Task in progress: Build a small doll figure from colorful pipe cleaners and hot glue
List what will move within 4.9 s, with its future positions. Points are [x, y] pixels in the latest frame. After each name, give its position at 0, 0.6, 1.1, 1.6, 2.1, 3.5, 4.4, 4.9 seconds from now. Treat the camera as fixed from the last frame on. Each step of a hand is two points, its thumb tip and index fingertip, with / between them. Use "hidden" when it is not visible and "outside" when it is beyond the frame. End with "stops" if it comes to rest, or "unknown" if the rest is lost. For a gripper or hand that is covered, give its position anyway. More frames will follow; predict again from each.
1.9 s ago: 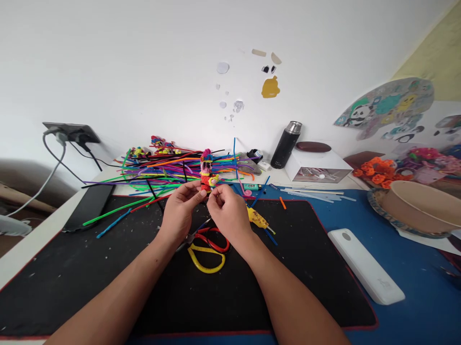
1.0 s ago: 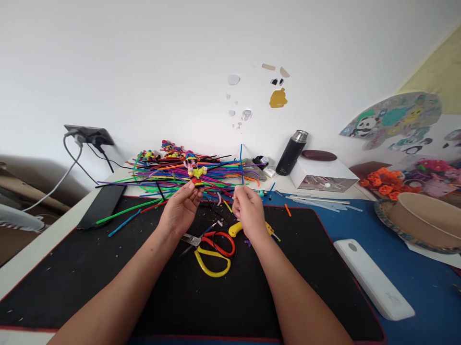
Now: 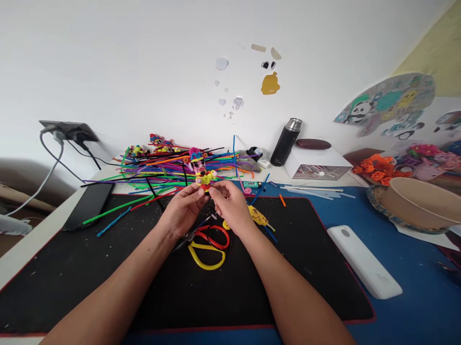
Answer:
pipe cleaner doll: [200, 171] [205, 171] [212, 175] [215, 173] [214, 174] [212, 176] [222, 171] [217, 171]
left hand: [206, 190]/[198, 186] [207, 191]/[202, 184] [213, 193]/[206, 182] [207, 190]/[202, 182] [206, 190]/[202, 183] [207, 188]/[203, 187] [209, 188]/[209, 182] [204, 186]/[204, 180]
right hand: [207, 187]/[212, 190] [207, 185]/[212, 188] [203, 188]/[210, 190] [208, 186]/[214, 190] [208, 186]/[210, 191] [207, 186]/[214, 194] [216, 179]/[221, 191] [211, 182]/[216, 192]

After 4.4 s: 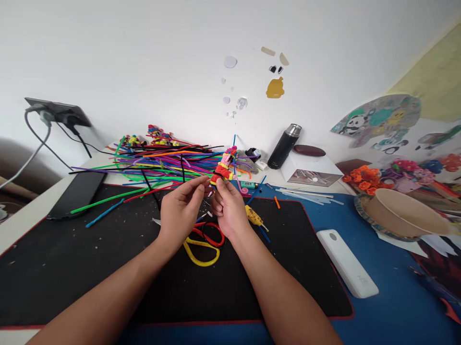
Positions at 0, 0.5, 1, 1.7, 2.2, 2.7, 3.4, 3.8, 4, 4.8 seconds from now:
pipe cleaner doll: [223, 169] [218, 169] [206, 174] [191, 184] [187, 179] [186, 178] [190, 178] [194, 176] [195, 174] [189, 174]
left hand: [210, 185]/[209, 179] [205, 182]/[204, 176] [193, 172]/[203, 177] [189, 175]/[206, 180] [184, 173]/[195, 177] [184, 172]/[194, 175] [191, 172]/[198, 178] [188, 174]/[201, 174] [195, 182]/[201, 176] [190, 175]/[192, 171]
right hand: [217, 176]/[220, 188] [213, 179]/[216, 189] [205, 186]/[206, 194] [196, 194]/[187, 204] [195, 191]/[203, 206] [196, 189]/[202, 203] [195, 191]/[204, 204] [198, 189]/[203, 200] [200, 188]/[210, 201] [197, 189]/[198, 197]

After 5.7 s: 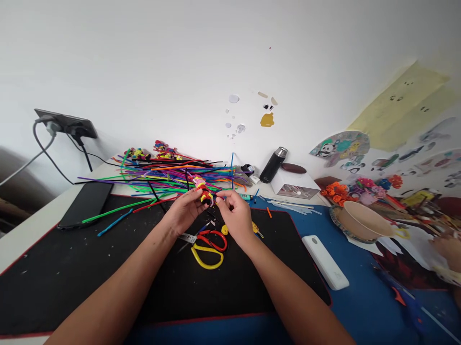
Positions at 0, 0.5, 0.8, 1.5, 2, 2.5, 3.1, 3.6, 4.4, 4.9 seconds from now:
pipe cleaner doll: [203, 191] [205, 192] [206, 193] [207, 196] [208, 197] stops
left hand: [203, 191]/[202, 190] [207, 193]/[205, 194] [208, 194]/[206, 195] [210, 197]/[209, 196] [210, 198]/[210, 197] stops
right hand: [217, 197]/[216, 198] [215, 201]/[213, 199] [215, 202]/[213, 200] [216, 204]/[212, 204] [216, 206]/[212, 204] [216, 206]/[213, 206] [217, 208]/[212, 209] [219, 206]/[218, 205] [217, 207]/[217, 206] [217, 208]/[214, 208]

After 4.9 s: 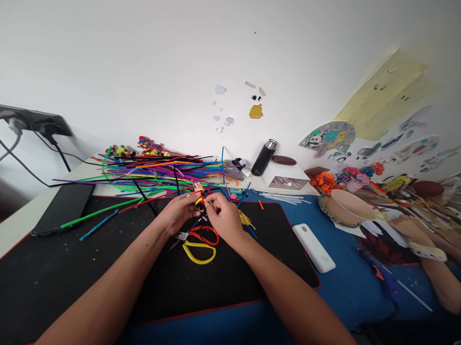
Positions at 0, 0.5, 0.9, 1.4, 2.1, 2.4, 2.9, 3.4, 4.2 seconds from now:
right hand: [207, 204]/[205, 204] [209, 207]/[205, 207] [208, 207]/[207, 206] [207, 204]/[208, 205] [225, 213]/[224, 215] [215, 229]/[214, 220] [214, 234]/[214, 231] [218, 230]/[225, 217] [228, 220]/[228, 222]

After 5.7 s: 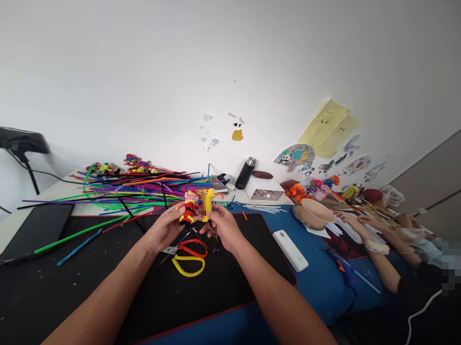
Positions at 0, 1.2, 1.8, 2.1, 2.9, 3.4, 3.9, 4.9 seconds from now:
pipe cleaner doll: [189, 207] [197, 213] [197, 214] [201, 216] [169, 196] [172, 197] [178, 199] [181, 199]
yellow hot glue gun: [209, 198] [216, 204] [218, 205] [218, 206] [218, 208] [209, 212] stops
left hand: [188, 208]/[194, 206] [196, 217]/[200, 214] [196, 216]/[200, 213] [199, 221]/[204, 218] [166, 194]/[171, 195] [170, 194]/[173, 197] [179, 197]/[180, 200] [181, 199]/[183, 199]
right hand: [204, 213]/[207, 209] [209, 215]/[206, 218] [209, 216]/[205, 219] [211, 215]/[207, 218] [212, 227]/[205, 221] [200, 227]/[193, 224] [202, 222]/[192, 232] [199, 223]/[197, 241]

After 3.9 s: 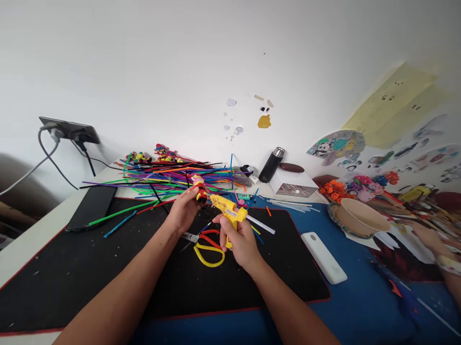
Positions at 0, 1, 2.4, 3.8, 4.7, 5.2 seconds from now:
yellow hot glue gun: [230, 211] [228, 213] [230, 214] [229, 215] [254, 216] [263, 217]
right hand: [222, 216]/[212, 224] [220, 217]/[217, 234] [220, 217]/[220, 238] [219, 219]/[221, 238] unknown

